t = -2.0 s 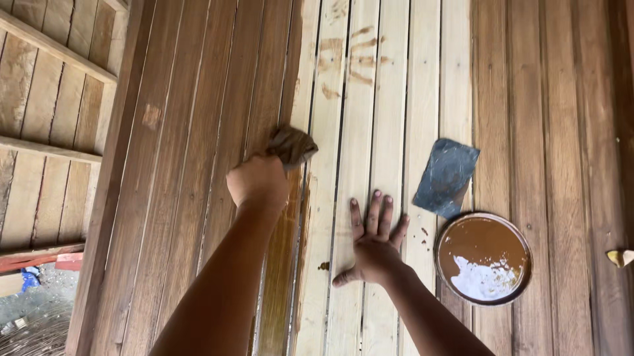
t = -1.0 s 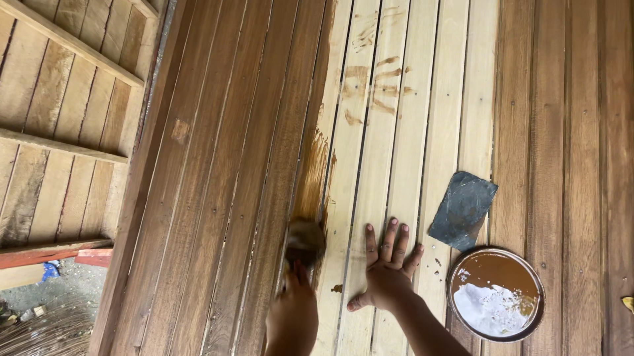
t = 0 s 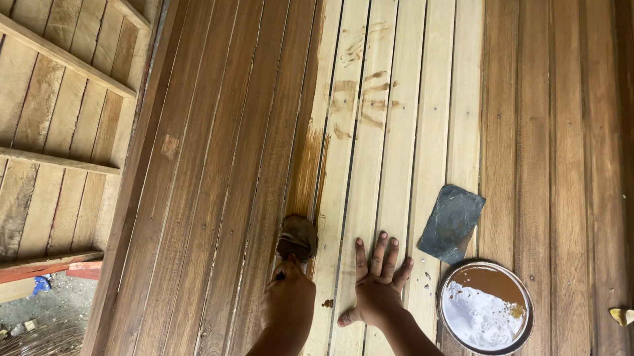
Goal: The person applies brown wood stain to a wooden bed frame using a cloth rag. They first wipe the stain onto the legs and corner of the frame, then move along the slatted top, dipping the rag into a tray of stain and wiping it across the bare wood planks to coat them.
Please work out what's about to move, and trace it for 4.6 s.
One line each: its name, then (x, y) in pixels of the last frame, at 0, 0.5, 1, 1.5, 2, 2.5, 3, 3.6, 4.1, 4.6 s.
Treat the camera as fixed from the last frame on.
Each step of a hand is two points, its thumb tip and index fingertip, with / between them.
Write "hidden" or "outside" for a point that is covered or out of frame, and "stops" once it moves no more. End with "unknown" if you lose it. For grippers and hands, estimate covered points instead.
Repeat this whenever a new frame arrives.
stain-soaked rag wrapped on a yellow-handled tool: (297, 238) (305, 153) (310, 241) (329, 104) (315, 229) outside outside (315, 275) (329, 138) (334, 84)
left hand: (291, 290)/(287, 261) (299, 205)/(289, 189) (308, 274)/(298, 252) (330, 129)/(325, 127) (311, 270)/(312, 263) outside outside (310, 321)/(299, 302) (335, 173)/(335, 174) (338, 114)/(335, 118)
right hand: (338, 327)/(366, 240) (340, 325)/(367, 238) (338, 328)/(365, 241) (338, 333)/(365, 245) (345, 316)/(369, 230) (347, 296)/(374, 229) (346, 295)/(373, 237) (354, 230)/(375, 188) (354, 221)/(378, 148) (353, 233)/(375, 156)

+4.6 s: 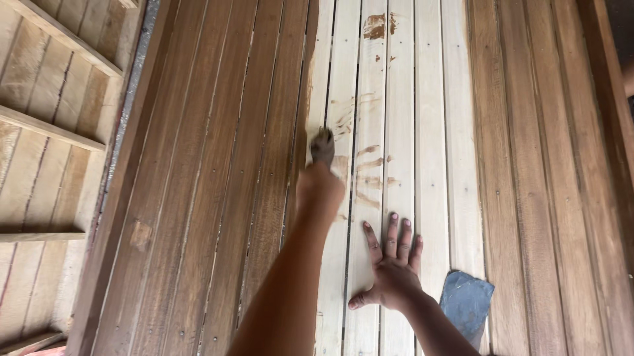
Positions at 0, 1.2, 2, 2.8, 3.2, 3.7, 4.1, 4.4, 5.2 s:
stain-soaked rag wrapped on a yellow-handled tool: (322, 147) (303, 164) (308, 147) (295, 276) (299, 284) (306, 170) (302, 188) (291, 303) (285, 335)
left hand: (328, 179)/(325, 181) (299, 205)/(294, 204) (314, 182)/(310, 189) (274, 316)/(272, 291) (296, 329)/(284, 301) (312, 203)/(308, 209) (305, 229)/(299, 234) (296, 326)/(290, 331) (292, 347)/(288, 347)
right hand: (351, 310)/(369, 221) (350, 307)/(368, 220) (349, 310)/(367, 221) (349, 301)/(369, 214) (351, 302)/(370, 215) (348, 311)/(368, 222) (346, 310)/(365, 221) (345, 309)/(365, 220) (348, 278)/(370, 209)

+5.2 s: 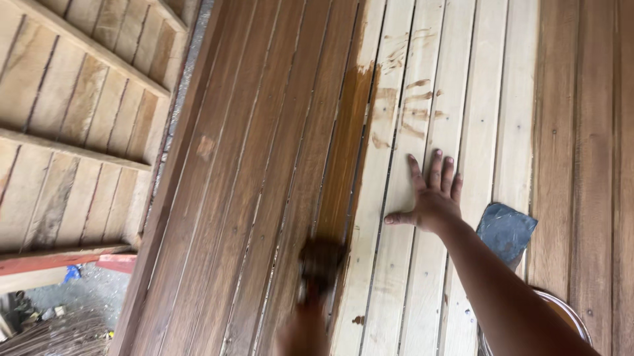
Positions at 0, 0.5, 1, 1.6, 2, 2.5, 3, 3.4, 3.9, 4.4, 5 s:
stain-soaked rag wrapped on a yellow-handled tool: (321, 263) (329, 212) (328, 211) outside (318, 349) outside (507, 300) (509, 301) (310, 346) (352, 278) outside
left hand: (326, 273)/(322, 274) (330, 257)/(327, 254) (330, 248)/(328, 245) outside outside/(294, 354) outside (482, 336)/(477, 328) (494, 339)/(487, 334) outside (349, 319)/(341, 324) outside
right hand: (385, 220)/(414, 156) (372, 285)/(385, 244) (376, 286)/(389, 248) outside/(384, 333) outside outside outside/(532, 350) outside outside/(451, 344) outside/(408, 323) outside/(410, 324)

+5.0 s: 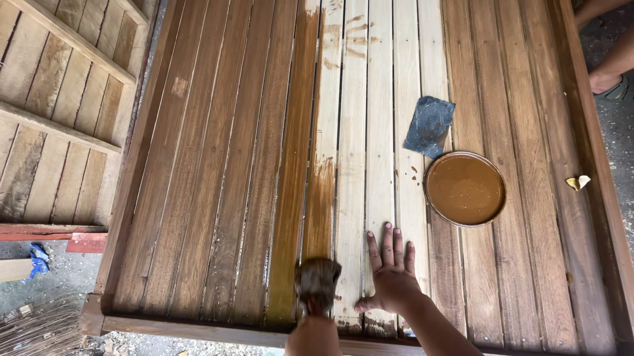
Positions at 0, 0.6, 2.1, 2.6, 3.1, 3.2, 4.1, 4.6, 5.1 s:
stain-soaked rag wrapped on a yellow-handled tool: (317, 282) (324, 289) (338, 142) (334, 185) (333, 172) (335, 161) (336, 124) (333, 85) (336, 56)
left hand: (322, 321)/(307, 306) (331, 318)/(306, 287) (351, 182)/(336, 177) (342, 223)/(322, 199) (348, 213)/(338, 200) (346, 199)/(346, 192) (342, 154)/(322, 138) (334, 114)/(334, 113) (345, 86)/(341, 83)
right hand: (355, 309)/(373, 231) (363, 286)/(388, 206) (363, 299)/(390, 220) (364, 296)/(389, 216) (364, 296)/(390, 216) (364, 296)/(390, 217) (361, 184)/(374, 144) (371, 164)/(388, 102) (373, 173)/(389, 109)

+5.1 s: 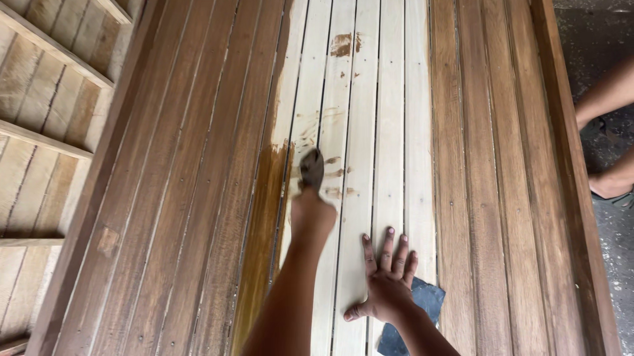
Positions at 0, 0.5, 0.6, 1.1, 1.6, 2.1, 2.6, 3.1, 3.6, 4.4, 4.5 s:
stain-soaked rag wrapped on a yellow-handled tool: (311, 169) (302, 235) (307, 213) (298, 166) (300, 216) (307, 186) (301, 259) (295, 336) outside outside outside
left hand: (320, 207)/(316, 198) (308, 276)/(294, 251) (313, 254)/(307, 236) (287, 193)/(277, 180) (297, 262)/(282, 232) (306, 230)/(288, 194) (300, 308)/(279, 269) outside outside outside outside
right hand: (347, 321)/(371, 235) (343, 323)/(367, 236) (343, 324)/(367, 237) (341, 321)/(367, 234) (342, 323)/(367, 235) (344, 322)/(369, 234) (345, 296)/(368, 231) (349, 348)/(351, 309) outside outside outside

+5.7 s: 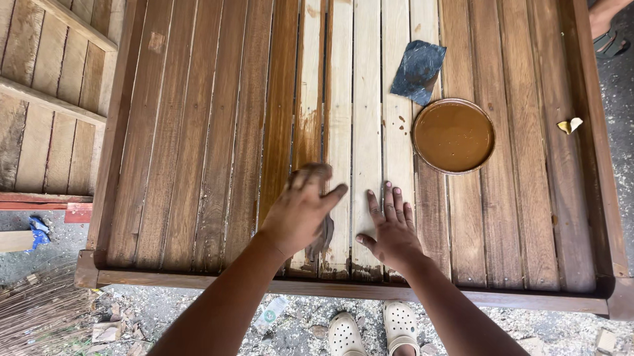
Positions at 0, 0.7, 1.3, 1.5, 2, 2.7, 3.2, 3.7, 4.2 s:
stain-soaked rag wrapped on a yellow-handled tool: (321, 237) (316, 249) (321, 222) (315, 257) (333, 226) (313, 245) (331, 262) (336, 260) (297, 254)
left hand: (317, 209)/(349, 183) (318, 220)/(309, 212) (315, 201)/(305, 194) (312, 223)/(301, 219) (332, 232)/(327, 221) (318, 250)/(314, 254) (332, 259)/(333, 253) (356, 286)/(360, 282) (300, 271)/(300, 254)
right hand: (356, 235)/(370, 188) (357, 237)/(369, 190) (358, 237)/(369, 188) (357, 236)/(368, 187) (357, 237)/(369, 188) (357, 234)/(369, 186) (357, 231)/(369, 185) (359, 227)/(371, 181) (375, 239)/(371, 194)

